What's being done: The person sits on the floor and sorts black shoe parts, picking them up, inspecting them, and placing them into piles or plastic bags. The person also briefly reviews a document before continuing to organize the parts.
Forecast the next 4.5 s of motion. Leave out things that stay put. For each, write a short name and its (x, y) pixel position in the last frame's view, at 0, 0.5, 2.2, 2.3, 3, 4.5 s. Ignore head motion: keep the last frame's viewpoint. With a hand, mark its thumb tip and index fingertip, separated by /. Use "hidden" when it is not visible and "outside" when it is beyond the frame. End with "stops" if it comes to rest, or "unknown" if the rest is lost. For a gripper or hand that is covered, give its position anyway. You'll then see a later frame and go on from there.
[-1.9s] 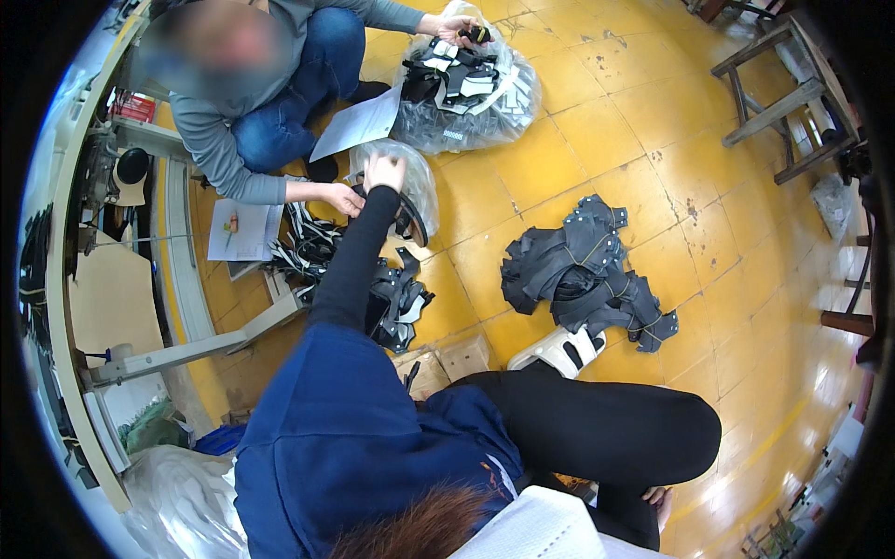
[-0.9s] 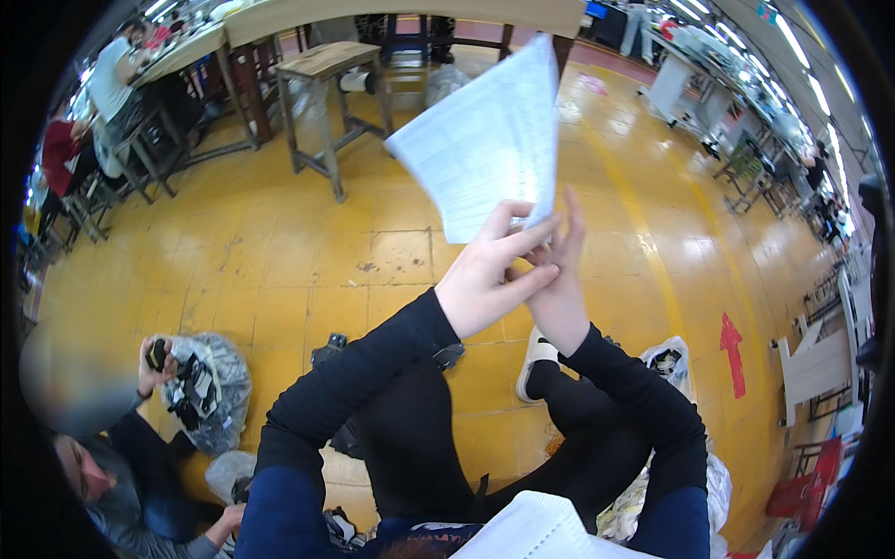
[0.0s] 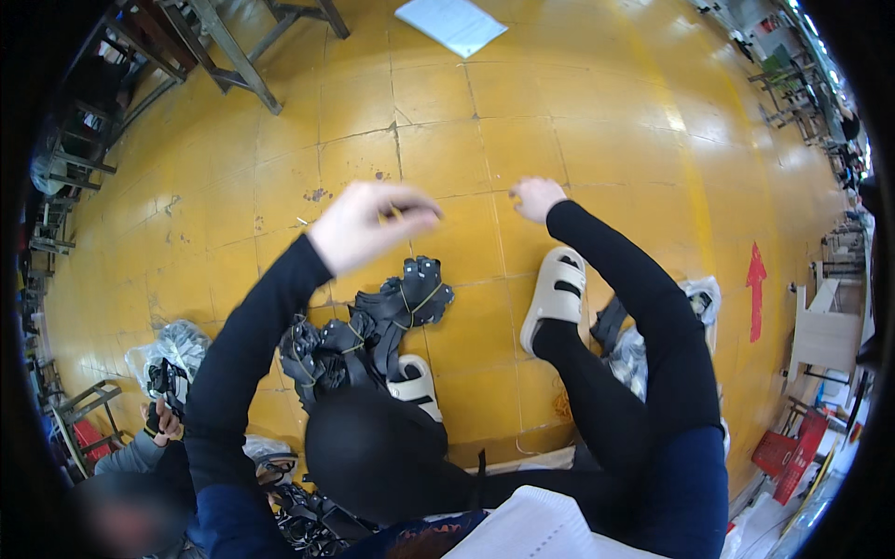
printed white paper sheet: (450, 24) hidden (471, 84) (469, 87) (396, 177) (567, 319)
left hand: (421, 225)/(421, 221) (415, 117)/(394, 107) (476, 223)/(451, 201) (475, 226)/(450, 203) (504, 240)/(477, 203) unknown
right hand: (520, 206)/(515, 198) (501, 105)/(499, 96) (505, 77)/(519, 61) (507, 76)/(521, 61) (372, 342)/(352, 358) (777, 479)/(851, 319)

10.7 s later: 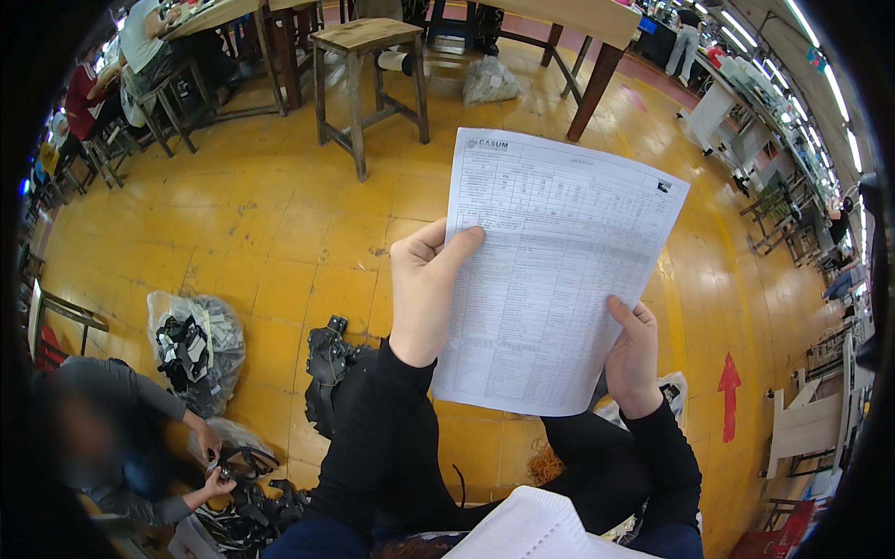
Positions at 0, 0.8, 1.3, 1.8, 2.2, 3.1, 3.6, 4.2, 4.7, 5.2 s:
printed white paper sheet: (545, 273) (620, 254) (684, 264) (663, 291) (634, 288) (637, 288) (665, 295) (650, 308) (642, 308) (624, 271)
left hand: (475, 232)/(489, 219) (541, 246)/(526, 208) (563, 519)/(546, 517) outside/(503, 556) outside (503, 539)/(499, 536) (318, 427)/(310, 423) (289, 445)/(262, 444) (255, 451)/(229, 455) (368, 437)/(362, 408)
right hand: (614, 299)/(599, 290) (619, 288)/(607, 282) (622, 295)/(590, 281) (635, 310)/(594, 308) (625, 312)/(572, 320) (588, 313)/(558, 296) (582, 332)/(568, 302) (549, 346)/(547, 317) (540, 349)/(539, 322) (530, 360)/(528, 334)

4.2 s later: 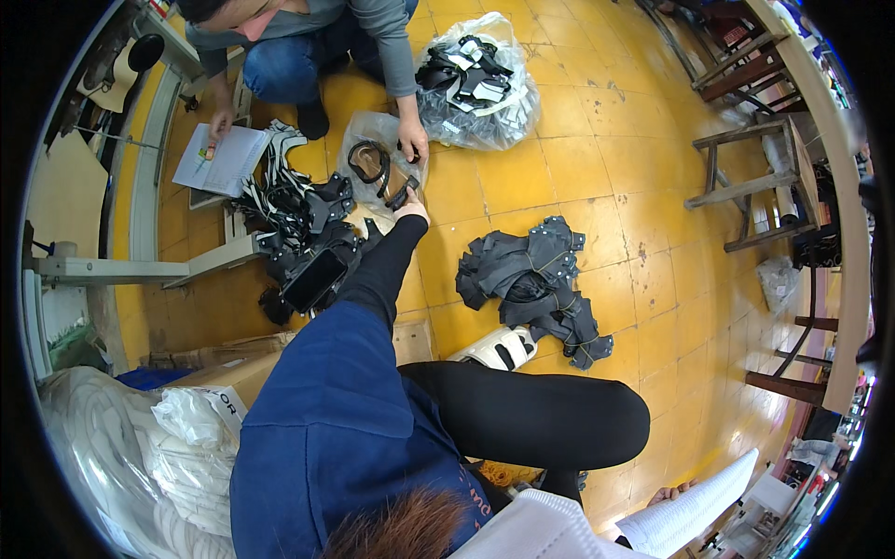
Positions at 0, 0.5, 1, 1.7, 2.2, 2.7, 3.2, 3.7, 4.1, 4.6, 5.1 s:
printed white paper sheet: (689, 510) (689, 505) (713, 482) (660, 473) (572, 270) (426, 201) (457, 181) (388, 133) (388, 139) (400, 169) hidden
left hand: (420, 215)/(404, 185) (395, 181)/(375, 154) (554, 347)/(580, 330) (587, 494)/(651, 429) (530, 251)/(530, 244) (424, 202)/(426, 201) (469, 194)/(467, 196) (383, 112)/(361, 107) (395, 119)/(364, 91) (470, 83)/(440, 51) (737, 310)/(743, 291)
right hand: (687, 467)/(694, 451) (683, 462)/(691, 448) (672, 457)/(681, 444) (672, 467)/(684, 454) (680, 473)/(693, 457) (673, 470)/(679, 455) (675, 473)/(680, 461) (668, 474)/(674, 460) (679, 492)/(685, 479) (600, 540)/(588, 522) (568, 500)/(566, 488)

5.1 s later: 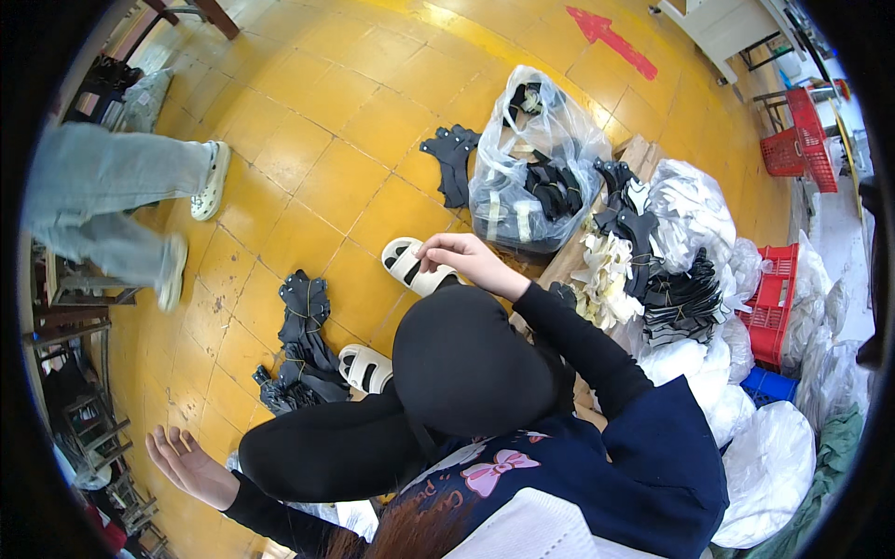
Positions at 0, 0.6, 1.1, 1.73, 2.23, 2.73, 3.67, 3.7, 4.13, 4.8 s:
stack of black shoe upper pieces: (452, 158) (452, 158) (452, 158) (452, 158) (455, 156) (407, 185) (347, 226) (348, 229) (368, 239) (352, 229)
thin yellow rubber band: hidden hidden (435, 257) (411, 250) (388, 264) (394, 253) (390, 251) (391, 245) hidden hidden
left hand: (161, 452)/(148, 432) (332, 314)/(330, 303) (381, 278)/(371, 266) (404, 253)/(409, 249) (381, 264)/(384, 262) (389, 253)/(389, 250) (374, 244)/(369, 232) (375, 243)/(369, 234) (375, 231)/(382, 215) (398, 250)/(383, 223)
right hand: (431, 252)/(422, 262) (481, 276)/(483, 274) (441, 252)/(440, 250) (427, 209)/(424, 198) (447, 172)/(482, 157) (404, 204)/(407, 200) (382, 246)/(386, 239) (383, 244)/(387, 236) (387, 255)/(361, 215) (395, 225)/(390, 215)

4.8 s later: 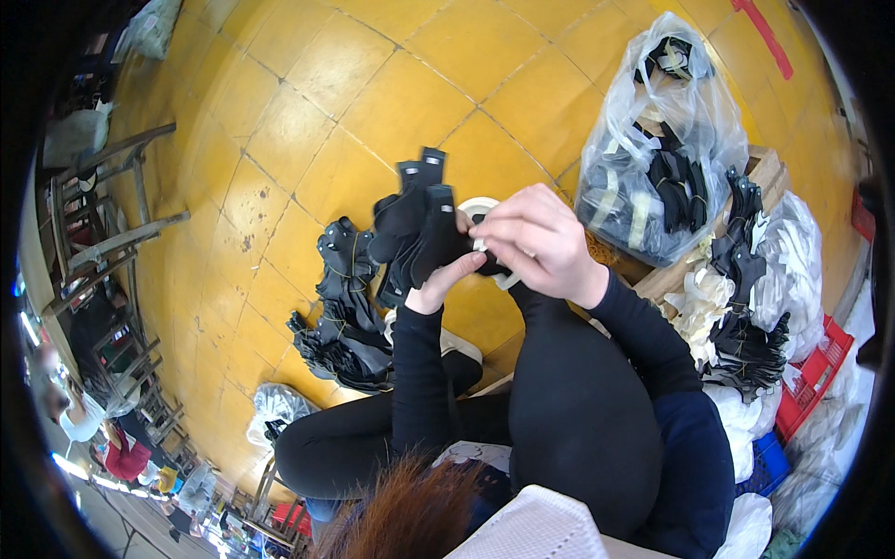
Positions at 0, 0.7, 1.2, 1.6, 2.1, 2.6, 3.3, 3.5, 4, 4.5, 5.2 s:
stack of black shoe upper pieces: (422, 232) (422, 239) (296, 263) (305, 250) (306, 256) (406, 215) (398, 220) (405, 206) (424, 237) (714, 226) (754, 242)
thin yellow rubber band: hidden hidden hidden hidden hidden (491, 180) (451, 248) (493, 219) (434, 212) hidden hidden
left hand: (484, 259)/(467, 210) (421, 217)/(407, 192) (282, 254)/(302, 262) (302, 239)/(310, 224) (297, 244)/(315, 246) (439, 222)/(432, 193) (433, 239)/(423, 216) (443, 234)/(425, 194) (408, 241)/(412, 209) (233, 359)/(234, 332) (248, 456)/(239, 436)
right hand: (491, 244)/(487, 232) (451, 295)/(423, 285) (466, 296)/(467, 295) (465, 297)/(463, 296) (443, 287)/(446, 277) (484, 173)/(478, 145) (541, 323)/(495, 281) (500, 201)/(479, 140) (459, 231)/(456, 202) (726, 264)/(771, 252) (775, 291)/(789, 281)

